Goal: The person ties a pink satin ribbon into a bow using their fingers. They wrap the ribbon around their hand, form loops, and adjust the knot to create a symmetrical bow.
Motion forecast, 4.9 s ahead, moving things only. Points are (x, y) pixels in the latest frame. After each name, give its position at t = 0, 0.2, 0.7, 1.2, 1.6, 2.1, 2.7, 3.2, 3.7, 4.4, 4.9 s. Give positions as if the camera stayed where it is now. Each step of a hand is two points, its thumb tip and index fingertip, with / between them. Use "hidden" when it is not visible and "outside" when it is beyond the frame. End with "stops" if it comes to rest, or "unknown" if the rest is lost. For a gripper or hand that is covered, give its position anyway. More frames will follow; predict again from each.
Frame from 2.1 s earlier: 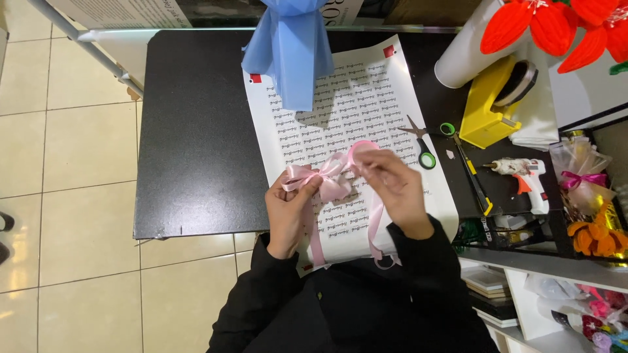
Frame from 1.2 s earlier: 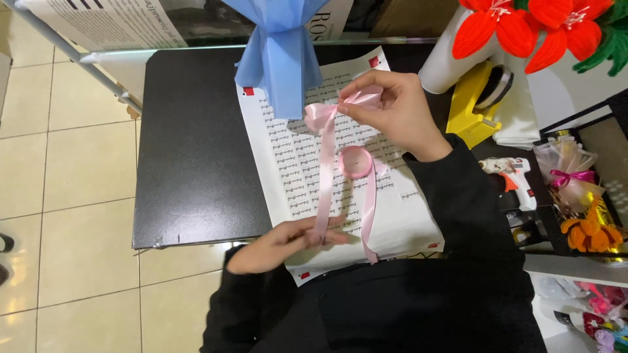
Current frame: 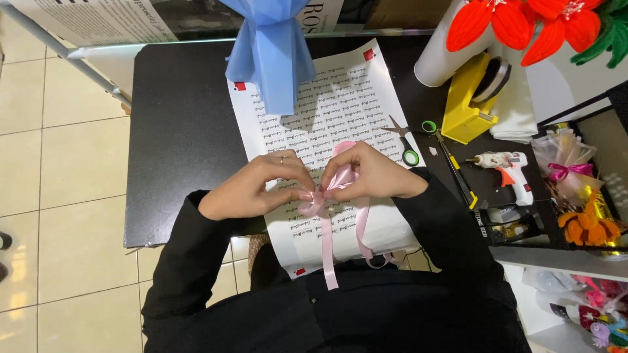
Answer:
pink satin ribbon bow: (321, 194) (320, 193) (319, 191) (320, 193) (319, 193) (321, 187) (320, 197) (319, 195) (319, 201) (314, 177) (311, 179)
left hand: (310, 195)/(317, 197) (308, 188)/(313, 191) (312, 191)/(309, 190) (310, 191)/(312, 190) (300, 186)/(306, 189) (302, 213)/(309, 155) (316, 183)/(313, 170) (275, 188)/(298, 162) (300, 201)/(303, 204) (322, 186)/(315, 177) (317, 174)/(310, 173)
right hand: (323, 202)/(319, 188) (327, 198)/(322, 184) (326, 195)/(322, 186) (323, 200)/(318, 189) (323, 197)/(320, 187) (323, 193)/(324, 178) (319, 207)/(318, 188) (323, 204)/(322, 183) (325, 207)/(323, 185) (322, 186)/(315, 170) (331, 185)/(327, 172)

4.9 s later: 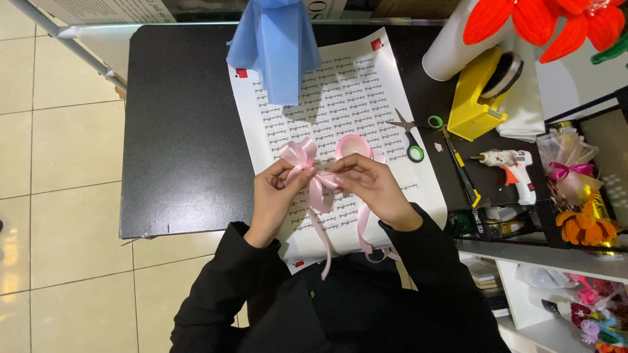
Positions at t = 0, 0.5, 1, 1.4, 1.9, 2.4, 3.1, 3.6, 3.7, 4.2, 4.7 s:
pink satin ribbon bow: (314, 173) (322, 185) (320, 181) (318, 183) (320, 182) (317, 180) (323, 189) (320, 186) (319, 185) (302, 172) (315, 181)
left hand: (321, 169)/(313, 166) (322, 195)/(321, 181) (320, 186)/(318, 175) (319, 190)/(315, 179) (318, 193)/(316, 179) (318, 184)/(317, 175) (330, 194)/(331, 186) (324, 191)/(323, 182) (324, 190)/(321, 181) (302, 174)/(307, 168) (300, 187)/(299, 170)
right hand: (335, 179)/(330, 167) (341, 169)/(337, 159) (327, 203)/(324, 193) (333, 193)/(334, 185) (325, 189)/(322, 184) (328, 185)/(323, 182) (338, 178)/(323, 174) (339, 165)/(338, 164) (337, 164)/(341, 161) (346, 171)/(348, 152) (323, 184)/(326, 168)

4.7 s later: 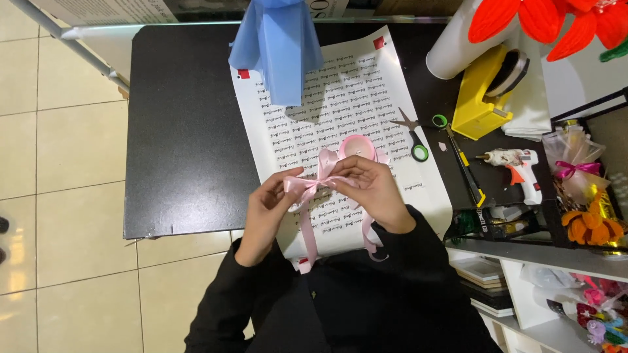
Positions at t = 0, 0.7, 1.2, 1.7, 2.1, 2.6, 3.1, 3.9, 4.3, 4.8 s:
pink satin ribbon bow: (318, 182) (320, 211) (322, 190) (319, 179) (321, 184) (327, 186) (317, 184) (316, 191) (311, 187) (316, 185)
left hand: (304, 189)/(302, 171) (316, 185)/(318, 180) (327, 206)/(324, 184) (321, 183)/(316, 173) (321, 187)/(316, 179) (324, 185)/(324, 182) (315, 183)/(312, 178) (314, 192)/(302, 188) (310, 186)/(284, 181) (311, 184)/(292, 178)
right hand: (326, 186)/(329, 170) (312, 226)/(320, 217) (317, 195)/(328, 180) (330, 212)/(338, 203) (357, 181)/(352, 165) (341, 183)/(356, 174) (341, 186)/(352, 173) (322, 204)/(338, 177) (324, 196)/(327, 196) (338, 189)/(348, 170)

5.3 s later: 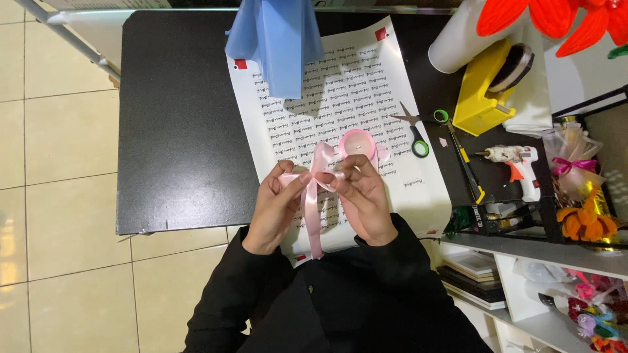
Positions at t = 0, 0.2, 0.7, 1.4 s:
pink satin ribbon bow: (314, 176) (317, 177) (329, 176) (336, 185)
left hand: (307, 176)/(291, 172) (311, 179)/(298, 173) (320, 185)/(320, 176) (337, 201)/(329, 197)
right hand: (340, 182)/(346, 165) (340, 180)/(345, 155) (334, 179)/(346, 155) (337, 180)/(355, 156)

